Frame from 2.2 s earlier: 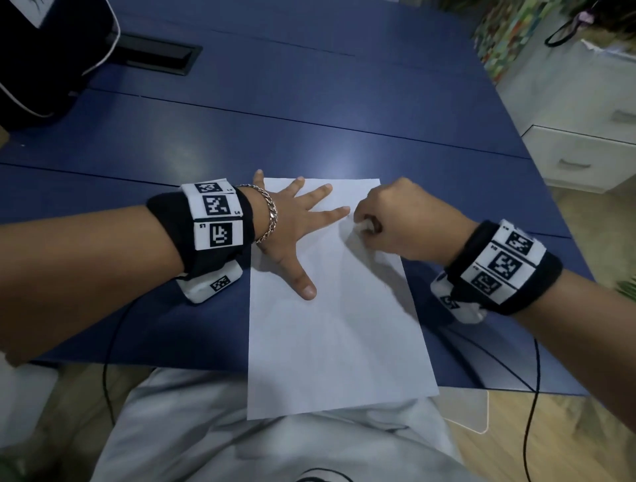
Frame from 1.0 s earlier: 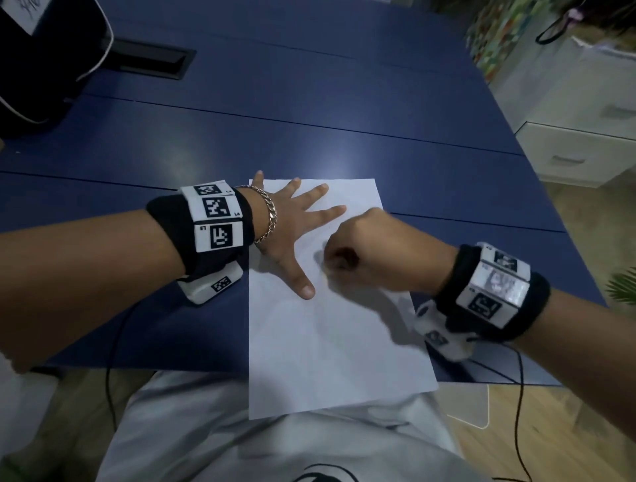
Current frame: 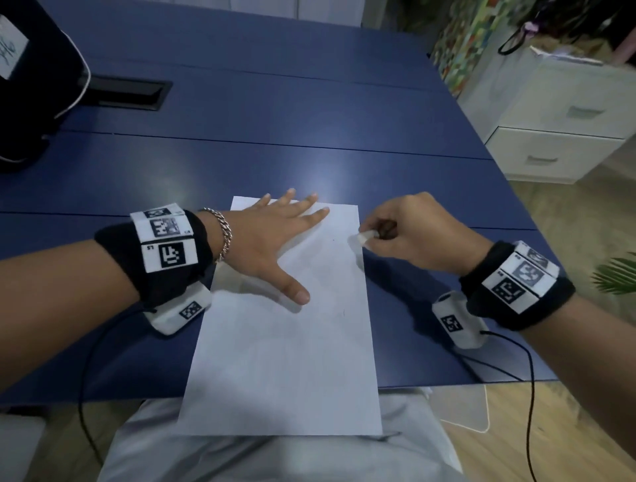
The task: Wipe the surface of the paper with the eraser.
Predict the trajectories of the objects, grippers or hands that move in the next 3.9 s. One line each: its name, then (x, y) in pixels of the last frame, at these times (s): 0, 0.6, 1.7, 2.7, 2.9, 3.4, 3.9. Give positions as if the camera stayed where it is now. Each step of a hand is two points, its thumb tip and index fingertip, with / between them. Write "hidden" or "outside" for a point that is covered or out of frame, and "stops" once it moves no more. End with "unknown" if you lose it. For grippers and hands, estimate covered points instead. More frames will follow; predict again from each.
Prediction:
small white eraser: (368, 237) (354, 247) (353, 253) (364, 255) (356, 252) (362, 256) (361, 284)
left hand: (306, 299)/(324, 206) (322, 325)/(342, 227) (322, 329)/(342, 229) (336, 326)/(334, 227) (351, 330)/(346, 236) stops
right hand: (367, 240)/(364, 236) (361, 251)/(361, 254) (364, 256)/(371, 263) (364, 258)/(359, 255) (355, 254)/(350, 253) (366, 261)/(364, 263) (368, 287)/(368, 287)

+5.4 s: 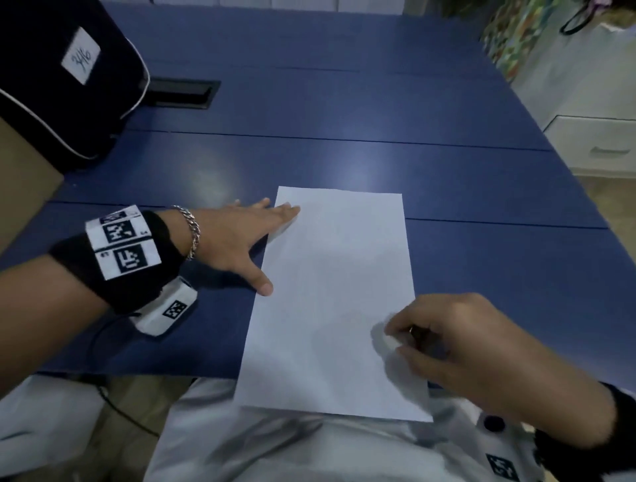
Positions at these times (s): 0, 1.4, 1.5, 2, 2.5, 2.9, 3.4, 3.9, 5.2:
small white eraser: (401, 339) (313, 229) (312, 235) (317, 239) (316, 249) (308, 285) (314, 239) (302, 260) (335, 251)
white sheet of paper: (337, 296) (348, 302) (348, 303) (350, 302) (347, 302) (348, 300) (348, 298) (348, 298) (357, 297)
left hand: (273, 293)/(295, 205) (297, 310)/(300, 212) (297, 310)/(300, 212) (296, 309)/(301, 212) (295, 343)/(294, 227) (297, 343)/(292, 225) (302, 342)/(294, 226) (300, 346)/(293, 230) (293, 329)/(297, 225)
right hand: (402, 352)/(393, 346) (319, 235)/(312, 233) (319, 239)/(313, 239) (324, 246)/(316, 244) (322, 254)/(310, 249) (315, 298)/(309, 289) (319, 244)/(316, 244) (309, 265)/(310, 264) (341, 255)/(331, 253)

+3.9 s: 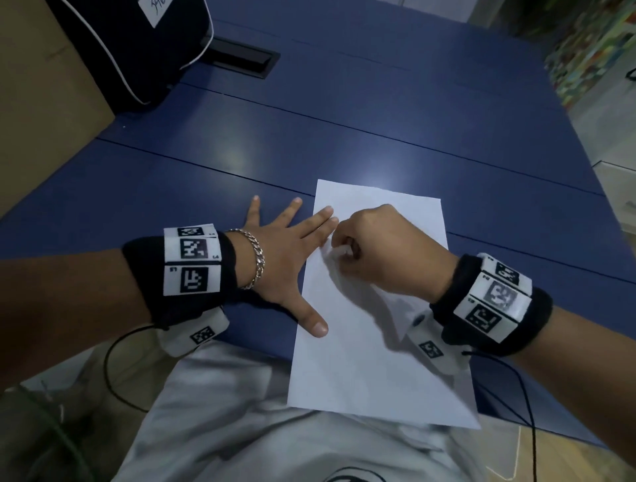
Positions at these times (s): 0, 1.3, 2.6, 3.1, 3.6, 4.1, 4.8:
small white eraser: (340, 251) (374, 250) (358, 247) (338, 288) (364, 234) (415, 233) (387, 251)
white sheet of paper: (380, 298) (388, 300) (388, 299) (390, 299) (390, 298) (392, 288) (390, 287)
left hand: (326, 335)/(334, 219) (321, 317)/(338, 215) (324, 323)/(340, 212) (324, 324)/(339, 212) (326, 325)/(340, 213) (349, 301)/(349, 198) (377, 309)/(385, 210)
right hand: (347, 258)/(346, 257) (380, 255)/(369, 251) (364, 253)/(362, 253) (351, 294)/(362, 296) (368, 241)/(368, 242) (416, 235)/(413, 226) (394, 258)/(388, 248)

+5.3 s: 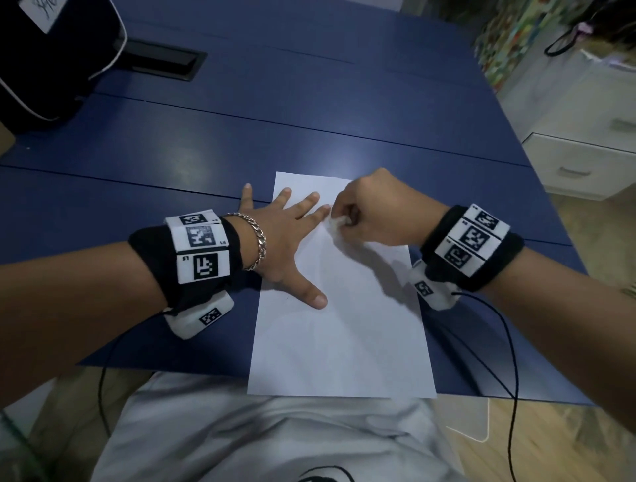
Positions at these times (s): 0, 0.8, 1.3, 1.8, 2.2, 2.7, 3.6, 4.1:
small white eraser: (339, 222) (472, 241) (378, 264) (305, 274) (306, 288) (356, 231) (334, 289) (335, 268)
left hand: (327, 305)/(326, 205) (285, 319)/(304, 217) (289, 322)/(303, 218) (277, 334)/(298, 219) (277, 335)/(299, 219) (274, 334)/(298, 218) (311, 329)/(333, 222) (312, 329)/(332, 222)
right hand: (346, 227)/(341, 227) (477, 249)/(474, 237) (380, 275)/(372, 259) (314, 277)/(320, 277) (312, 295)/(316, 290) (362, 236)/(350, 228) (343, 301)/(338, 293) (342, 279)/(341, 275)

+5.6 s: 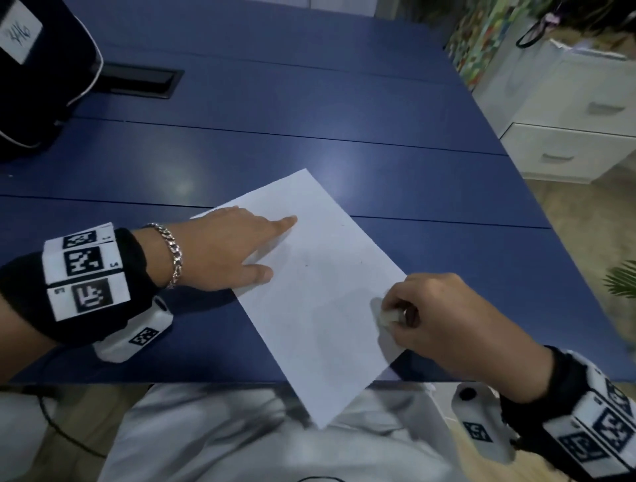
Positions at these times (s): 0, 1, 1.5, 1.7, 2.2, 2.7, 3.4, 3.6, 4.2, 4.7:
small white eraser: (390, 316) (345, 267) (368, 269) (358, 310) (371, 267) (344, 241) (331, 298) (344, 267) (350, 282) (350, 309)
white sheet of paper: (310, 283) (311, 294) (304, 296) (299, 294) (296, 298) (290, 300) (294, 297) (292, 298) (294, 295) (295, 293)
left hand: (277, 266)/(294, 211) (335, 340)/(332, 232) (304, 341)/(323, 220) (267, 314)/(284, 199) (282, 337)/(286, 236) (307, 323)/(316, 222) (310, 330)/(321, 225) (309, 333)/(328, 234) (312, 331)/(330, 231) (313, 328)/(330, 227)
right hand: (397, 319)/(386, 317) (358, 270)/(363, 275) (373, 273)/(374, 276) (362, 313)/(371, 319) (370, 267)/(366, 268) (352, 242)/(341, 239) (346, 305)/(350, 304) (353, 271)/(355, 274) (361, 289)/(360, 292) (360, 316)/(359, 319)

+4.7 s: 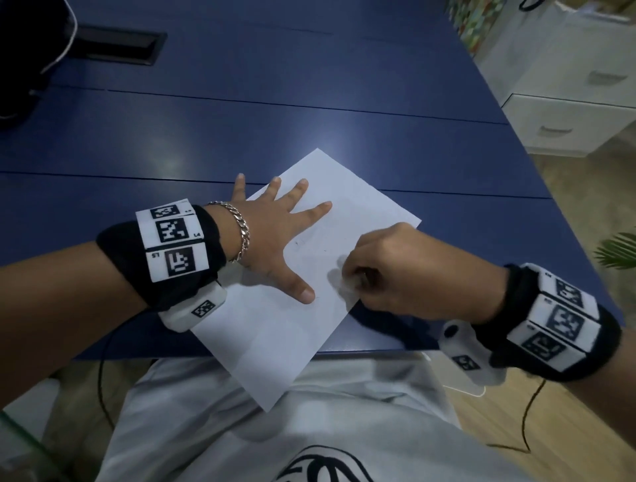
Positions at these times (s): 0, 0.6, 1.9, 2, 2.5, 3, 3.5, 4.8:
small white eraser: (352, 281) (341, 269) (378, 213) (411, 177) (389, 227) (364, 255) (328, 229) (353, 267)
white sheet of paper: (295, 267) (297, 265) (295, 268) (298, 268) (291, 266) (304, 256) stops
left hand: (315, 301)/(329, 200) (309, 334)/(337, 224) (327, 324)/(332, 205) (326, 281)/(317, 167) (248, 298)/(273, 206) (269, 289)/(269, 207) (314, 295)/(310, 201) (320, 308)/(327, 205)
right hand: (362, 288)/(361, 291) (350, 270)/(359, 276) (384, 217)/(379, 213) (410, 181)/(415, 180) (394, 231)/(388, 224) (368, 255)/(366, 260) (336, 228)/(328, 226) (364, 268)/(359, 271)

